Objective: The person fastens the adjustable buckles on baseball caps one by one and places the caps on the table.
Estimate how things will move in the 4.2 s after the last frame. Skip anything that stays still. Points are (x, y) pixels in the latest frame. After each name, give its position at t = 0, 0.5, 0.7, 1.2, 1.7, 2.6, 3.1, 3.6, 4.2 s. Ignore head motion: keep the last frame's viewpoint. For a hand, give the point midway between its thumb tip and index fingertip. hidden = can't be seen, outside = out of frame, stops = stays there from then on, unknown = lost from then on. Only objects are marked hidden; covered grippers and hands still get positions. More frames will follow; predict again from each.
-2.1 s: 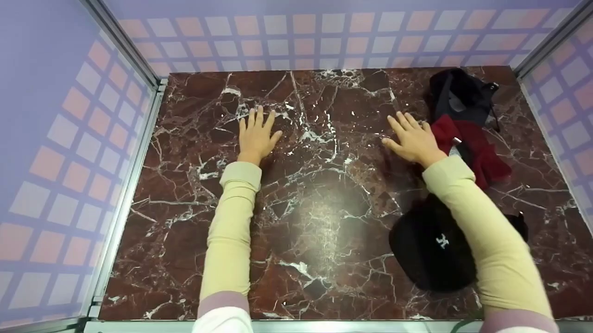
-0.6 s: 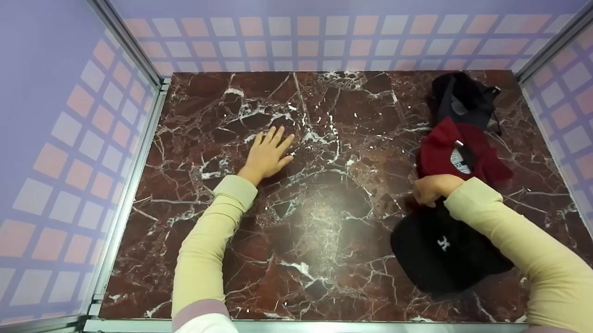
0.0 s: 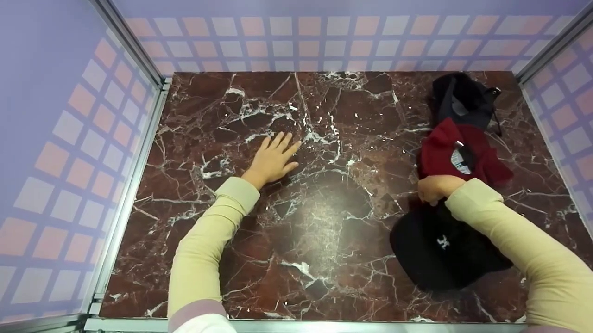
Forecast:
black baseball cap with white logo: (437, 233) (428, 225) (424, 221) (408, 204) (395, 199) (367, 183) (359, 175) stops

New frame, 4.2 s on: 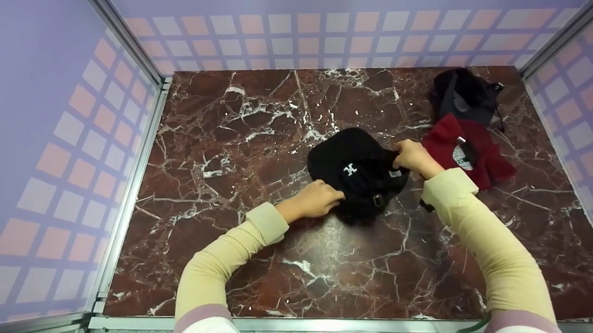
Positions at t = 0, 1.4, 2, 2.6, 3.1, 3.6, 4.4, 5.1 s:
left hand: (338, 198) (324, 188) (328, 188) (328, 183) (322, 179) (325, 174) (328, 179) (337, 183)
right hand: (391, 157) (382, 169) (377, 183) (391, 188) (388, 192) (368, 190) (356, 195) (361, 189)

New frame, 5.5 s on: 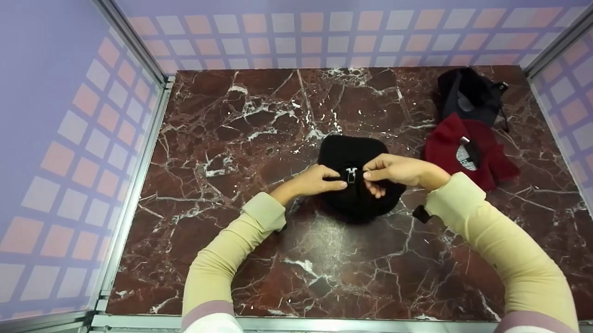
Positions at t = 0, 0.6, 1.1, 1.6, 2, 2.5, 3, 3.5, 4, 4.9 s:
right hand: (364, 179) (363, 164) (359, 159) (358, 165) (358, 167) (354, 169) (351, 170) (350, 175) (348, 178) (345, 180)

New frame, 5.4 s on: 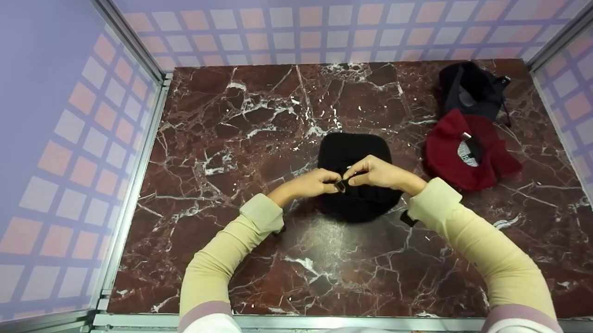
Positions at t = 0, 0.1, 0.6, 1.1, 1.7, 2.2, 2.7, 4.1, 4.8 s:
right hand: (343, 180) (343, 180) (345, 179) (346, 176) (344, 177) (359, 179) (352, 180) (348, 178) (355, 178)

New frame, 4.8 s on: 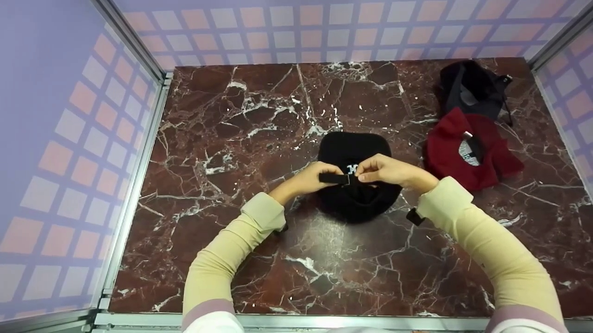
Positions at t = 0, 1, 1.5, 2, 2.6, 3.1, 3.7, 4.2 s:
right hand: (355, 177) (350, 176) (340, 167) (331, 175) (335, 170) (339, 166) (345, 170) (348, 169)

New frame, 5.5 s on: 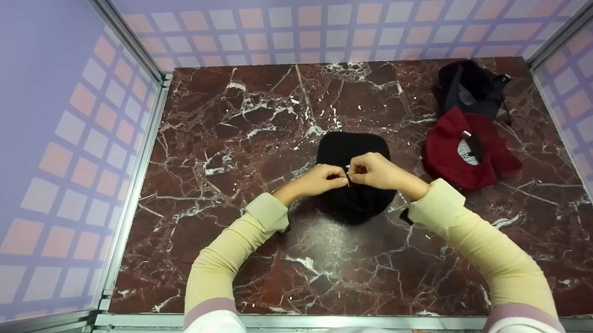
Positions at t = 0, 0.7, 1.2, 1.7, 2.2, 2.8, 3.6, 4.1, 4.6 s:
left hand: (343, 180) (341, 178) (340, 178) (337, 175) (339, 174) (337, 172) (334, 173) (328, 172) (326, 172)

